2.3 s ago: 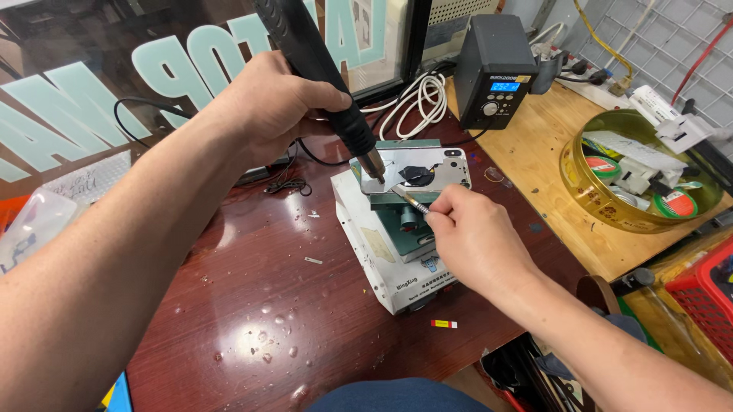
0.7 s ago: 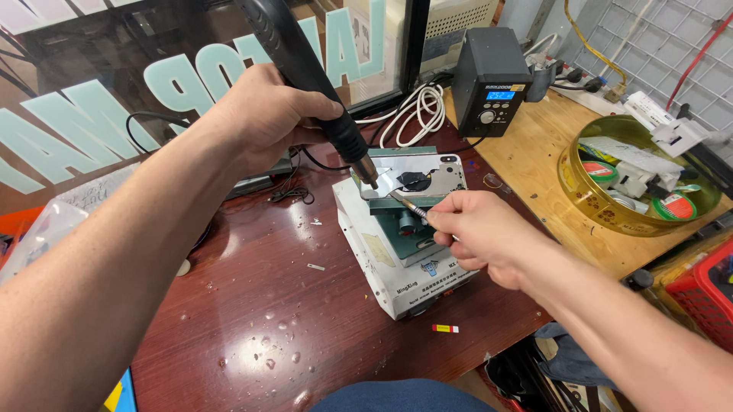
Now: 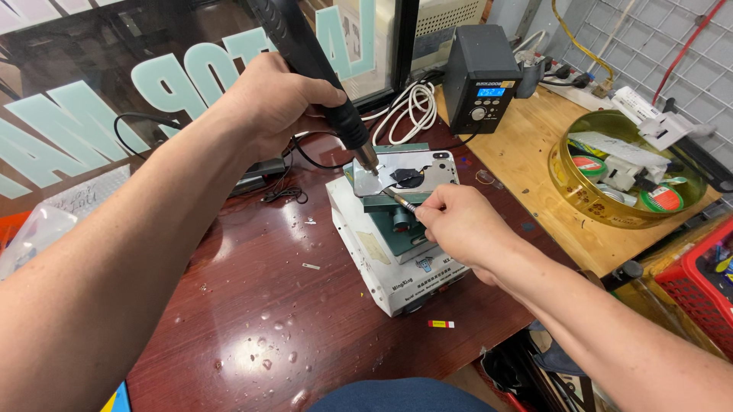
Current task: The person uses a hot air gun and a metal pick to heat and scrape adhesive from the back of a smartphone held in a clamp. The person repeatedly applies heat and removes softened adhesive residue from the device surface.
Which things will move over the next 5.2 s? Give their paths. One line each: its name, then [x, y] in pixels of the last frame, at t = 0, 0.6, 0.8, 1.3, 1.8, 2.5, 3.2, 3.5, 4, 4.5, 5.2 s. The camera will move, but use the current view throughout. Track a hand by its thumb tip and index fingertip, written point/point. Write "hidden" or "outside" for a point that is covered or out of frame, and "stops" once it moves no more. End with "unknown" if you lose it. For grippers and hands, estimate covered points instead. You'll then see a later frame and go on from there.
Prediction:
black hot air gun: [312, 69] [314, 64] [308, 67] [312, 67] [303, 67] [298, 78] [289, 80] [278, 84] [305, 75] [270, 83] [221, 103]
metal scraper pick: [407, 205] [407, 205] [407, 205] [408, 206] [409, 204] [408, 206] [408, 207] [410, 208] [413, 209] [411, 208] [411, 181]
large gray back-glass fragment: [377, 183] [377, 183] [377, 183] [377, 183] [377, 183] [377, 183] [377, 183] [377, 183] [383, 182] [382, 181] [397, 159]
left hand: [340, 92]/[337, 85] [341, 86]/[338, 79] [334, 92]/[333, 84] [339, 91]/[340, 82] [329, 95]/[325, 85] [322, 107]/[320, 97] [319, 110]/[315, 103] [305, 112]/[304, 105] [331, 103]/[327, 93] [299, 105]/[295, 97] [261, 134]/[261, 124]
right hand: [416, 209]/[421, 221] [423, 211]/[424, 220] [423, 210]/[425, 219] [422, 210]/[428, 218] [420, 211]/[425, 222] [420, 210]/[429, 220] [423, 211]/[429, 221] [424, 211]/[432, 220] [424, 208]/[429, 220] [421, 207]/[426, 223] [420, 180]/[425, 195]

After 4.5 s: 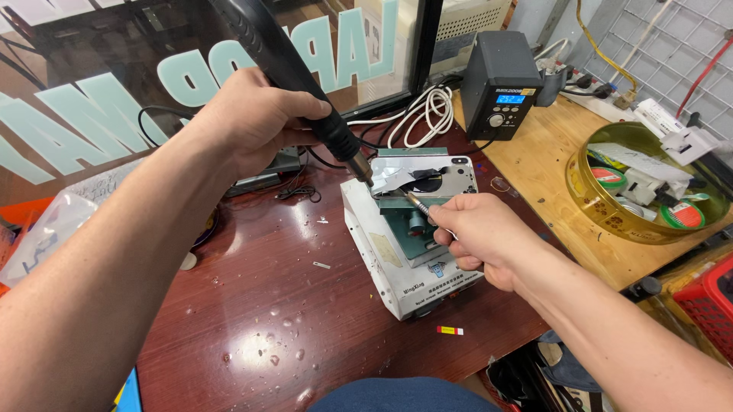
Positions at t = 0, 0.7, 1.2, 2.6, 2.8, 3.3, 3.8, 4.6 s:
black hot air gun: [293, 80] [245, 98] [197, 185] [152, 198] [162, 173] [234, 108] [269, 102] [287, 93]
metal scraper pick: [425, 209] [426, 183] [460, 122] [322, 275] [365, 240] [444, 195] [425, 195] [421, 193]
large gray back-glass fragment: [396, 182] [412, 161] [411, 158] [291, 273] [284, 267] stops
left hand: [320, 103]/[316, 95] [282, 130]/[283, 120] [235, 211]/[223, 204] [186, 223]/[184, 221] [198, 185]/[200, 182] [269, 110]/[273, 114] [310, 109]/[307, 111] [326, 107]/[320, 108]
right hand: [435, 209]/[439, 226] [435, 183]/[439, 198] [459, 148]/[468, 140] [329, 288]/[333, 304] [375, 259]/[366, 260] [459, 214]/[449, 198] [442, 205]/[436, 199] [443, 197]/[435, 192]

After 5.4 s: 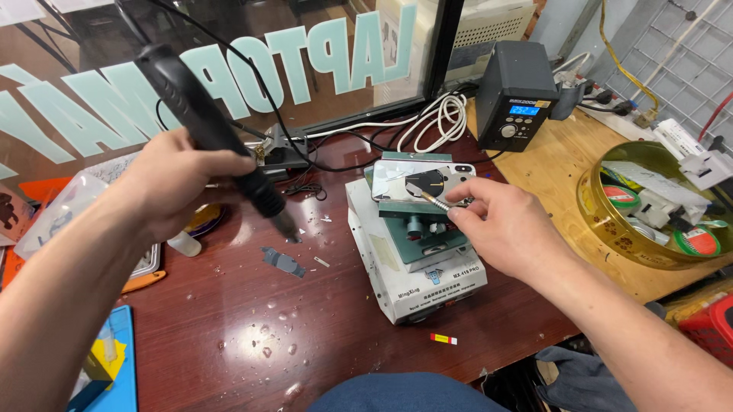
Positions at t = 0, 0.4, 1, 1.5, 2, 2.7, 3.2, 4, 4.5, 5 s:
black hot air gun: [212, 135] [188, 121] [299, 83] [307, 77] [308, 78] [312, 80] [290, 77] [310, 70] [206, 121] [130, 127]
metal scraper pick: [438, 204] [418, 204] [418, 200] [414, 196] [415, 195] [415, 196] [417, 196] [417, 200] [384, 211] [418, 195]
left hand: [246, 165]/[239, 157] [236, 147]/[229, 138] [334, 116]/[333, 109] [344, 113]/[342, 104] [344, 115]/[338, 107] [344, 117]/[339, 106] [319, 112]/[321, 98] [341, 104]/[339, 89] [240, 160]/[237, 155] [183, 162]/[183, 159]
right hand: [455, 218]/[453, 202] [438, 215]/[433, 206] [438, 208]/[433, 202] [439, 201]/[432, 200] [440, 199]/[434, 197] [433, 201]/[430, 199] [438, 203]/[433, 201] [433, 204]/[430, 200] [405, 213]/[404, 209] [435, 201]/[433, 196]

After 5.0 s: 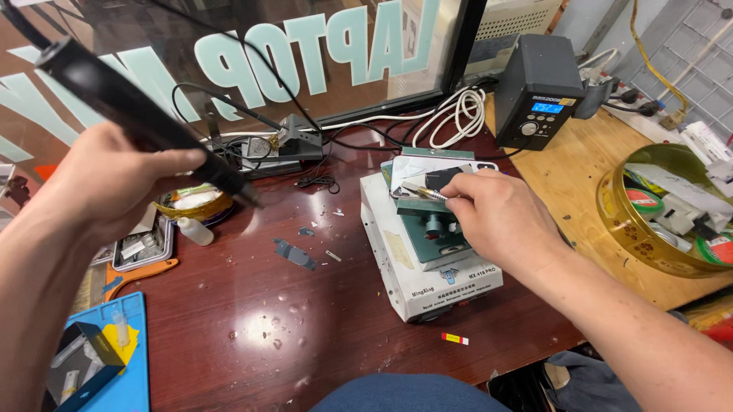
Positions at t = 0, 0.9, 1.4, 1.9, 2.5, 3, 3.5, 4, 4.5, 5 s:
black hot air gun: [143, 120] [313, 71] [264, 86] [193, 133] [175, 163] [221, 124] [268, 95] [222, 184] [206, 213] [191, 150]
metal scraper pick: [433, 195] [427, 186] [426, 187] [423, 194] [428, 198] [427, 194] [414, 203] [422, 246] [443, 224] [434, 215]
left hand: [195, 156]/[195, 153] [344, 103]/[342, 90] [301, 125]/[297, 110] [232, 162]/[230, 155] [212, 187]/[216, 190] [262, 149]/[264, 142] [305, 121]/[307, 115] [244, 220]/[236, 216] [233, 238]/[236, 224] [237, 183]/[235, 185]
right hand: [451, 201]/[448, 196] [445, 190]/[441, 183] [447, 188]/[442, 187] [436, 202]/[433, 197] [444, 210]/[441, 200] [447, 201]/[444, 194] [433, 206]/[428, 198] [443, 253]/[435, 236] [454, 242]/[449, 226] [438, 232]/[440, 215]

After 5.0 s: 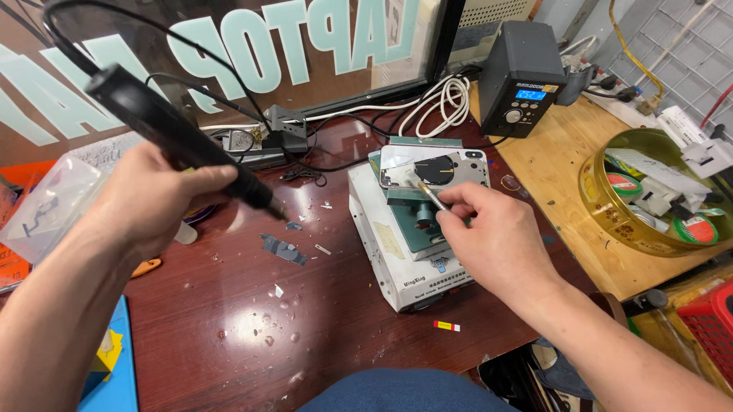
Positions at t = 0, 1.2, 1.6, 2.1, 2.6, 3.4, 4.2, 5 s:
black hot air gun: [183, 140] [365, 54] [372, 48] [372, 51] [378, 51] [324, 50] [379, 49] [374, 47]
metal scraper pick: [436, 200] [424, 188] [427, 184] stops
left hand: [233, 173]/[231, 176] [382, 72]/[384, 64] [388, 68]/[390, 52] [390, 70]/[392, 56] [391, 69]/[392, 55] [342, 68]/[345, 66] [396, 66]/[400, 53] [389, 66]/[393, 53]
right hand: [441, 217]/[442, 200] [431, 203]/[435, 200] [437, 200]/[438, 197] [432, 197]/[433, 198] [428, 198]/[432, 199] [439, 197]/[433, 188] [433, 195]/[433, 190] [439, 194]/[442, 196]

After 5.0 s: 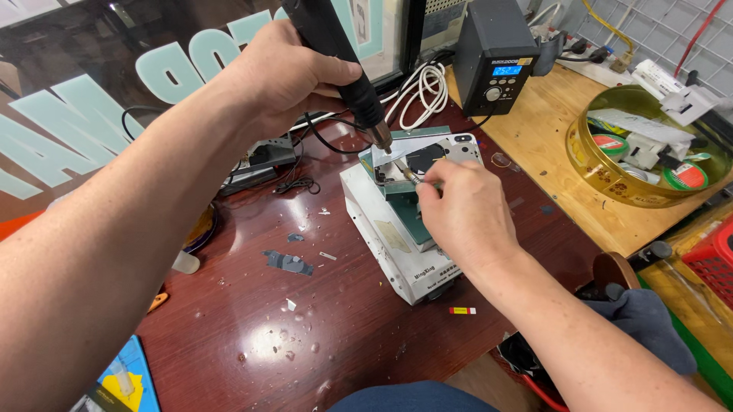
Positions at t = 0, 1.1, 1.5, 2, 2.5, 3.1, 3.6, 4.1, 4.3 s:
black hot air gun: [337, 53] [334, 50] [337, 53] [335, 51] [317, 48] [315, 56] [324, 59] [328, 54] [329, 53]
left hand: [355, 69]/[357, 56] [351, 63]/[354, 53] [357, 68]/[358, 56] [357, 73]/[360, 59] [339, 73]/[339, 64] [337, 77]/[336, 68] [341, 72]/[339, 61] [348, 68]/[347, 58] [349, 66]/[350, 57]

